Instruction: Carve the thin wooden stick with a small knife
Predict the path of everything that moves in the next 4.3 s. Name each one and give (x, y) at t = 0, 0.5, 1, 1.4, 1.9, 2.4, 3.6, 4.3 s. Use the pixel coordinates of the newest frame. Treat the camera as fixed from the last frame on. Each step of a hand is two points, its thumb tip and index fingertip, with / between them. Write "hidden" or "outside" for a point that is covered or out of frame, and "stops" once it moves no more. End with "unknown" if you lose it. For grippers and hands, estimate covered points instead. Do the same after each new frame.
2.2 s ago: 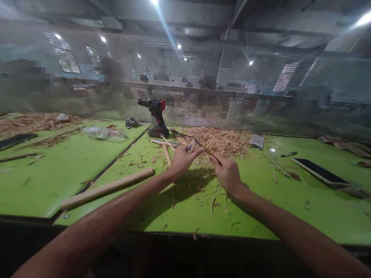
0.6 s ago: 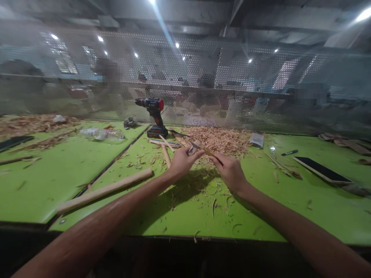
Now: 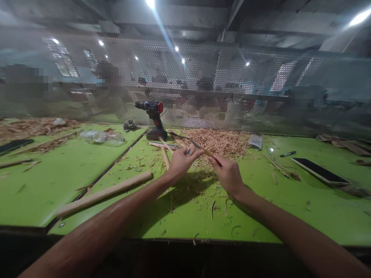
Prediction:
thin wooden stick with blue mark: (190, 150) (191, 149) (195, 151) (190, 146) (190, 146) (192, 146) (183, 144) (199, 147)
small carving knife: (205, 151) (207, 151) (212, 149) (212, 147) (211, 148) (207, 149) (212, 149) (222, 144)
left hand: (206, 149)/(191, 159) (206, 149)/(190, 159) (208, 155)/(193, 160) (203, 150)/(191, 154) (194, 151)/(188, 153) (193, 153)/(189, 155) (185, 138)/(180, 138) (194, 145)/(192, 146)
right hand: (209, 157)/(207, 160) (209, 156)/(210, 164) (213, 152)/(216, 160) (212, 151)/(214, 159) (213, 151)/(211, 157) (209, 155)/(209, 161) (210, 154)/(212, 158) (218, 148)/(218, 149)

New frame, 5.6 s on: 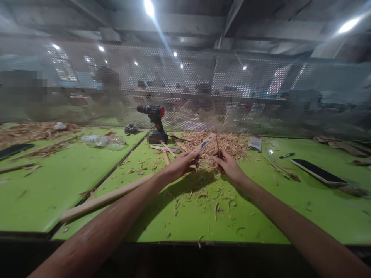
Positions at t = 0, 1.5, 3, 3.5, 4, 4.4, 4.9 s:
thin wooden stick with blue mark: (200, 148) (198, 142) (189, 141) (190, 143) (209, 147) (205, 146) (204, 149)
small carving knife: (218, 148) (201, 151) (196, 141) (201, 142) (207, 143) (212, 144) (211, 147)
left hand: (202, 151)/(200, 158) (203, 149)/(194, 158) (200, 145)/(189, 152) (202, 148)/(190, 154) (211, 158)/(200, 166) (201, 150)/(193, 164) (208, 157)/(194, 167)
right hand: (210, 158)/(213, 157) (200, 155)/(201, 158) (198, 145)/(201, 145) unknown

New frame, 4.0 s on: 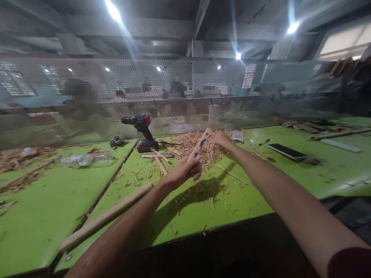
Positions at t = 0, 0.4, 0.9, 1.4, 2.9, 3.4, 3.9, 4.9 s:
small carving knife: (197, 142) (202, 142) (200, 145) (210, 138) (204, 139) (218, 135) (198, 152) (197, 157)
left hand: (202, 155)/(194, 164) (192, 150)/(187, 164) (199, 155)/(189, 166) (201, 158)/(192, 166) (193, 154)/(182, 165) (195, 158)/(185, 163) (198, 163)/(193, 167) (198, 165)/(193, 169)

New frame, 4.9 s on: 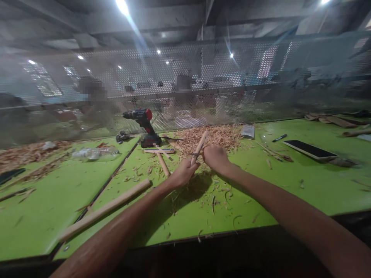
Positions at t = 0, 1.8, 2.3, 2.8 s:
thin wooden stick with blue mark: (198, 148) (203, 150) (199, 150) (206, 151)
small carving knife: (199, 154) hidden (202, 152) (221, 138)
right hand: (206, 153)/(205, 154) (226, 143)/(228, 143) (207, 153)/(206, 154) (225, 146)/(225, 146)

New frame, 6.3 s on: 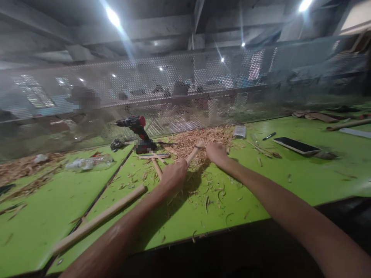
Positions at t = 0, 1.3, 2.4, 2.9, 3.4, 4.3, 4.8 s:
small carving knife: (202, 148) (201, 148) hidden (197, 154) (206, 143) (190, 156) (191, 155)
left hand: (185, 165)/(183, 169) (193, 167)/(187, 172) (193, 165)/(188, 173) (190, 168)/(187, 172) (196, 161)/(187, 169) stops

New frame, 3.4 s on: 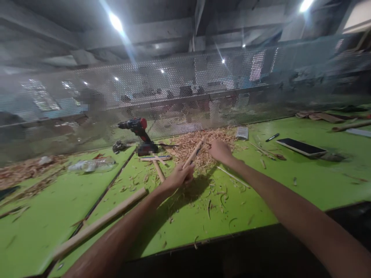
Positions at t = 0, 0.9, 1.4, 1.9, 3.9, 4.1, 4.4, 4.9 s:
thin wooden stick with blue mark: (193, 154) (194, 153) (193, 154) (193, 157) (196, 156) (196, 157) (199, 154) (204, 157)
small carving knife: (208, 144) (192, 157) (192, 157) (202, 146) hidden (207, 146) (224, 138) (216, 138)
left hand: (198, 163)/(188, 171) (199, 162)/(188, 169) (200, 162)/(189, 170) (200, 164)/(191, 170) (203, 165)/(194, 171) (203, 166)/(192, 175) (200, 168)/(192, 179) (203, 176)/(201, 171)
right hand: (210, 148)/(211, 150) (202, 155)/(200, 157) (201, 155)/(200, 156) (209, 151)/(209, 151) unknown

